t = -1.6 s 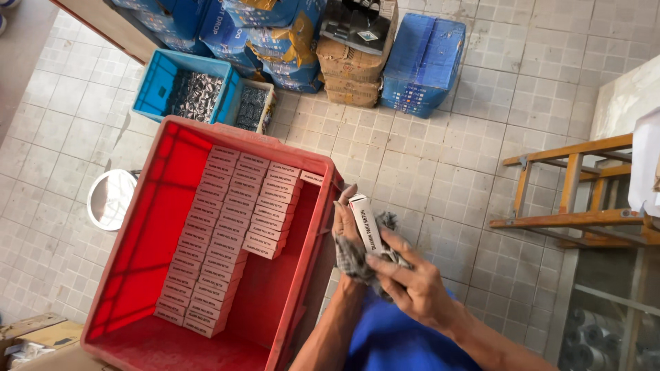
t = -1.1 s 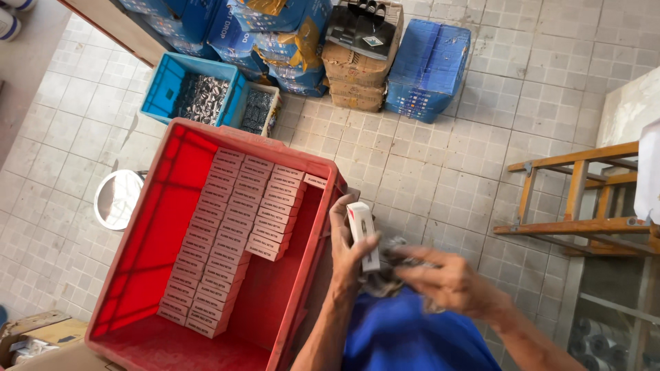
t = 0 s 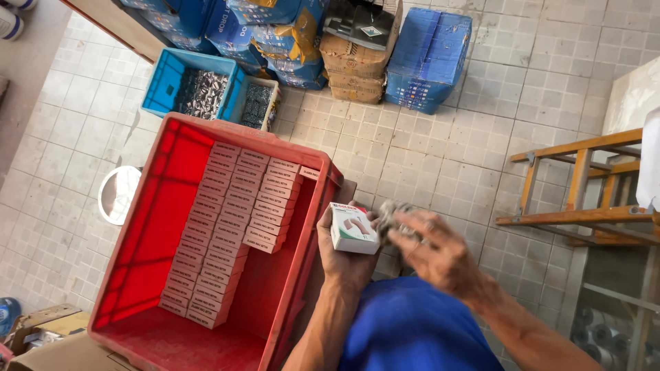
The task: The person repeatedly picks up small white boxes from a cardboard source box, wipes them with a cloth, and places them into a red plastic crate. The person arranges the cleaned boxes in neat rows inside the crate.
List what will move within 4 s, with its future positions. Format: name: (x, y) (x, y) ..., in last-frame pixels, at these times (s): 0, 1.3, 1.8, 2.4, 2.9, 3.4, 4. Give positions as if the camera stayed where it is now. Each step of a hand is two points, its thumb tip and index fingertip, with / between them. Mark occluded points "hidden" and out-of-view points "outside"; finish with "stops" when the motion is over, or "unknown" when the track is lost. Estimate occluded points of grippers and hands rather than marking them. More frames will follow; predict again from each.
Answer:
checked gray cloth: (394, 222) (319, 277) (146, 348) (180, 307) stops
small white box: (354, 229) (276, 278) outside (183, 334) (249, 274) (258, 258) (248, 265)
left hand: (330, 217)/(353, 208) (275, 275)/(277, 256) outside (187, 338)/(199, 320) (257, 263)/(259, 274) (262, 250)/(270, 262) (261, 247)/(264, 268)
right hand: (395, 248)/(387, 242) (316, 276)/(303, 265) (142, 349)/(123, 327) (178, 286)/(167, 278) (287, 284)/(277, 269) (299, 264)/(288, 246) (301, 266)/(288, 251)

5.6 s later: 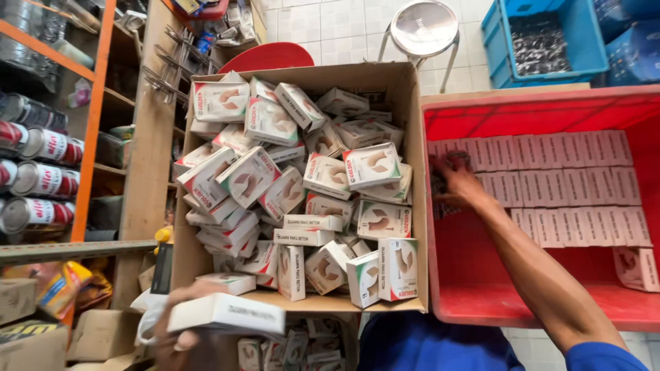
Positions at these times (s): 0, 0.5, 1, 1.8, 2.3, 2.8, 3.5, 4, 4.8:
checked gray cloth: (449, 180) (534, 273) outside outside outside outside outside outside outside
small white box: (227, 315) (486, 297) outside outside outside outside outside outside outside
left hand: (196, 337)/(209, 296) (478, 247)/(525, 250) outside outside outside outside outside outside outside
right hand: (434, 200)/(434, 160) (536, 308)/(542, 250) outside outside outside outside outside outside outside

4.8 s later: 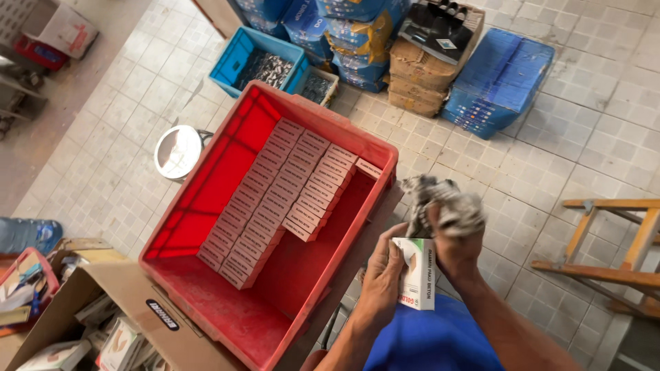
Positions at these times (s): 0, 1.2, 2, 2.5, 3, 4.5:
checked gray cloth: (441, 207) (274, 157) (267, 155) (267, 155) (267, 155) (262, 157)
small white box: (415, 273) (261, 275) (273, 259) (298, 248) (293, 242) (291, 239)
left hand: (393, 247)/(405, 230) (289, 291)/(267, 270) (288, 268)/(279, 258) (297, 248)/(306, 257) (298, 238)/(294, 249) outside
right hand: (430, 215)/(435, 213) (278, 180)/(285, 157) (304, 252)/(282, 258) (320, 221)/(307, 206) (323, 233)/(311, 223) (273, 187)/(261, 162)

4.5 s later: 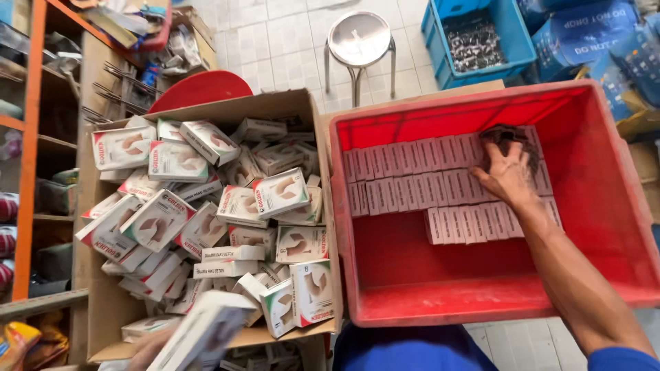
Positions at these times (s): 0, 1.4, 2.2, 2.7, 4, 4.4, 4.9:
checked gray cloth: (507, 147) (588, 291) (615, 355) (609, 328) (600, 369) (591, 306) (495, 227)
small white box: (203, 332) (543, 293) (581, 320) (607, 338) (571, 292) (556, 320) (472, 251)
left hand: (189, 352)/(187, 323) (545, 276)/(556, 269) (594, 321)/(616, 344) outside (583, 292)/(590, 298) (565, 313)/(567, 318) (471, 256)/(470, 251)
right hand: (469, 173)/(484, 143) (619, 329)/(620, 312) outside outside outside outside (542, 229)/(545, 213)

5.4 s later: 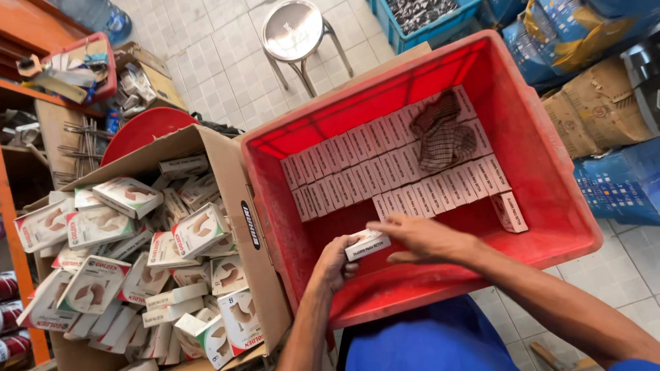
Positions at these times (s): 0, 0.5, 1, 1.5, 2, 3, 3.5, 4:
checked gray cloth: (441, 132) (441, 132) (441, 132) (441, 132) (441, 132) (441, 132) (443, 130) (309, 301)
small white box: (367, 244) (367, 231) (368, 218) (370, 220) stops
small white box: hidden hidden hidden outside outside (150, 356) (114, 363) (283, 302)
left hand: (359, 241)/(358, 246) (374, 214)/(362, 227) (377, 217)/(358, 222) (380, 216)/(362, 222) (386, 220)/(366, 222) (164, 360)/(140, 348) outside/(102, 355) (266, 311)/(286, 265)
right hand: (391, 259)/(375, 231) (380, 274)/(384, 254) (432, 275)/(437, 259) (430, 219)/(433, 208) (432, 265)/(421, 243) (307, 237)/(313, 240) (429, 148)/(429, 126) (321, 328)/(308, 284)

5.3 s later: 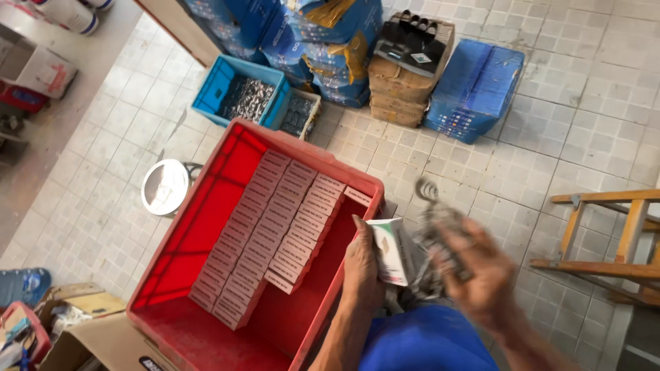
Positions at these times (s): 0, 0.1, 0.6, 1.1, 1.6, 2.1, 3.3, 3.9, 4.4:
checked gray cloth: (438, 242) (399, 240) (378, 260) (362, 254) (350, 255) (381, 252) (306, 254) (288, 197) (275, 193)
small white box: (390, 250) (380, 232) (355, 245) (349, 253) (342, 261) (335, 269) (313, 281) (240, 318) (280, 304)
left hand: (358, 222)/(382, 247) (362, 220)/(391, 242) (337, 251)/(364, 224) (320, 244)/(366, 236) (382, 305)/(385, 266) (329, 262)/(330, 221) (297, 268)/(313, 249) (202, 329)/(241, 305) (285, 286)/(283, 298)
right hand: (426, 258)/(436, 230) (396, 280)/(396, 249) (392, 276)/(383, 253) (352, 280)/(342, 253) (360, 278)/(349, 255) (380, 255)/(376, 236) (313, 271)/(300, 251) (278, 191)/(280, 171) (294, 201)/(297, 181)

